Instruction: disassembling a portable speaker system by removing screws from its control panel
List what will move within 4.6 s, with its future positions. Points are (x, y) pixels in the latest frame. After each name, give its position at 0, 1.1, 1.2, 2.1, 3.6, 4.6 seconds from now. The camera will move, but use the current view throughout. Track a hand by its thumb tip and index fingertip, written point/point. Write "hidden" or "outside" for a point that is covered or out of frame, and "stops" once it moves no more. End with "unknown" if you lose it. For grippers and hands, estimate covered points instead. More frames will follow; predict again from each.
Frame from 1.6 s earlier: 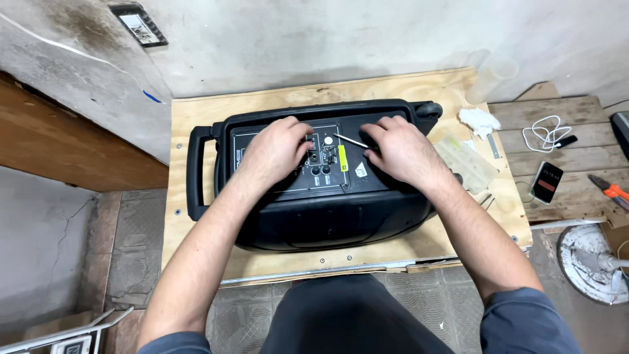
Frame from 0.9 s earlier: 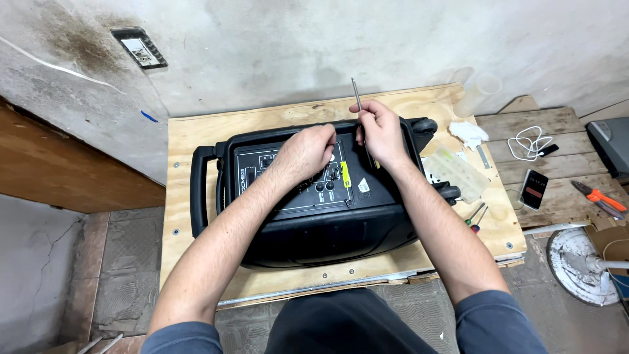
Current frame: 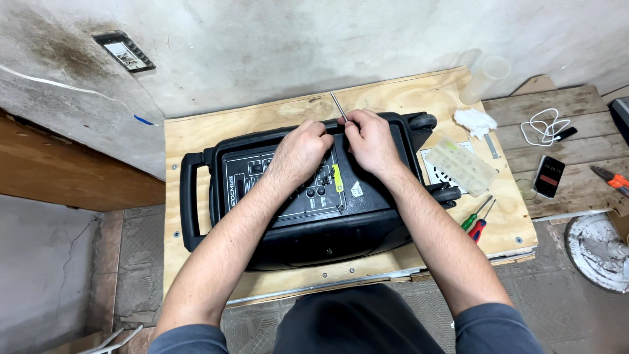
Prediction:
left hand: (326, 147)/(325, 147) (331, 140)/(333, 143) (328, 140)/(334, 142) (331, 141)/(337, 144) (296, 143)/(301, 139) (293, 148)/(294, 150)

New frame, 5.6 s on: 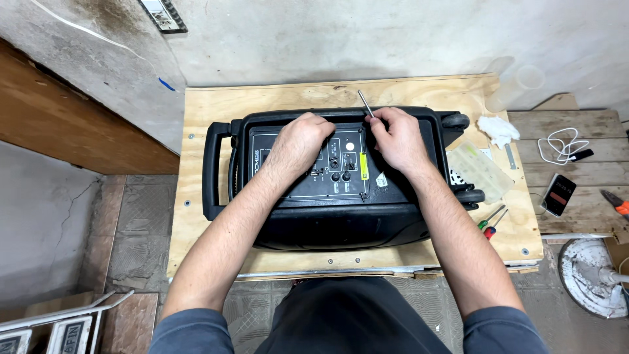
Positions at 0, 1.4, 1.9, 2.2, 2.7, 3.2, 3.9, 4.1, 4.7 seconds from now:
left hand: (326, 132)/(329, 135) (284, 127)/(289, 132) (285, 130)/(285, 133) (290, 132)/(294, 130) (292, 132)/(292, 131) (293, 132)/(298, 131) (323, 155)/(328, 151) (275, 139)/(284, 133) (253, 129)/(258, 134)

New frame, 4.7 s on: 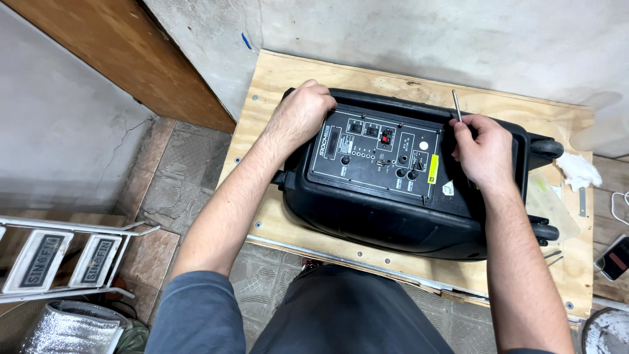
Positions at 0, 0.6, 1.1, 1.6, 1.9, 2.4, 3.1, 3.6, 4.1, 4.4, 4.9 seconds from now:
left hand: (328, 106)/(330, 112) (329, 104)/(331, 112) (330, 105)/(328, 113) (337, 108)/(336, 108) (387, 164)/(384, 160) (384, 175)/(388, 172) (390, 187)/(393, 187) (388, 189)/(393, 191) (388, 192)/(394, 194) (386, 189)/(390, 191) (388, 190)/(398, 195)

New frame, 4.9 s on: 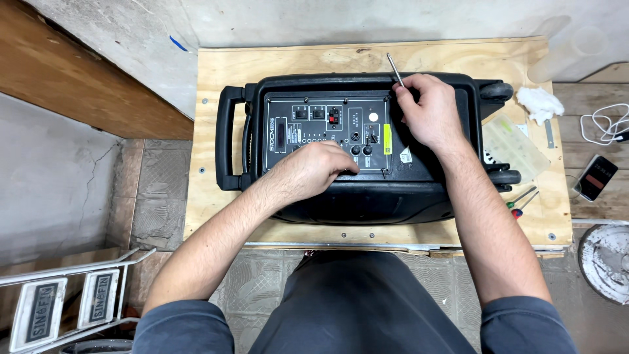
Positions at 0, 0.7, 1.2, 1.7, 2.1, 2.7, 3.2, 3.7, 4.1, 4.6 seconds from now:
left hand: (345, 170)/(357, 172) (349, 174)/(354, 172) (347, 171)/(354, 172) (384, 172)/(382, 166) (386, 166)/(383, 169) (388, 169)/(383, 174) (391, 172)/(395, 173) (391, 172)/(397, 174) (388, 175)/(407, 166) (374, 136)/(374, 138)

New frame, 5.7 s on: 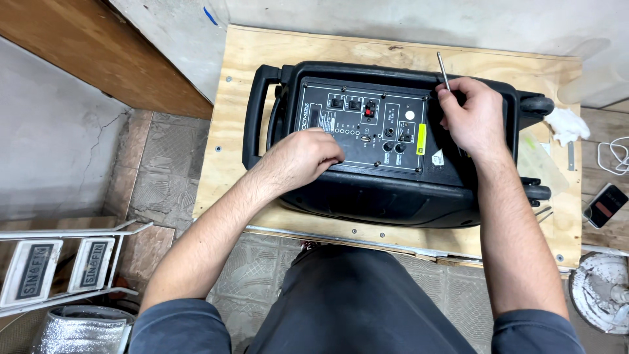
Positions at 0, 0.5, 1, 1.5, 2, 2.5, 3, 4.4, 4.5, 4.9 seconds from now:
black and yellow screwdriver: (449, 90) (448, 91) (447, 90) (445, 90) (446, 89) (450, 87) (451, 86) (308, 104) (291, 117) (289, 82)
left hand: (336, 161)/(340, 161) (336, 161)/(342, 160) (344, 155)/(350, 149) (405, 133)/(403, 138) (396, 126)/(400, 130) (303, 136)/(314, 137) (298, 147)/(303, 146) (300, 139)/(303, 118) (303, 137)/(292, 106) (296, 95)/(281, 59)
right hand: (445, 93)/(440, 90) (445, 93)/(439, 90) (444, 93)/(438, 91) (442, 91)/(437, 89) (441, 91)/(437, 89) (443, 87)/(440, 91) (443, 85)/(441, 89) (318, 79)/(314, 75) (304, 89)/(297, 94) (296, 135)/(291, 130)

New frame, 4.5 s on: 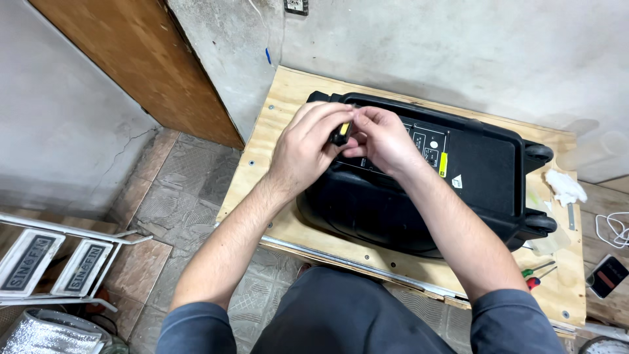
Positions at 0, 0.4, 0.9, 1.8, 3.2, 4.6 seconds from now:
black and yellow screwdriver: (344, 130) (348, 103) (347, 107) (347, 111) (353, 112) (347, 114)
left hand: (359, 140)/(357, 114) (357, 109)/(351, 82) (355, 115)/(349, 88) (357, 112)/(363, 87) (350, 111)/(358, 95) (342, 110)/(355, 94)
right hand: (354, 113)/(346, 118) (340, 149)/(336, 145) (338, 151)/(336, 149) (337, 153)/(332, 150) (329, 143)/(333, 121) (333, 140)/(333, 125)

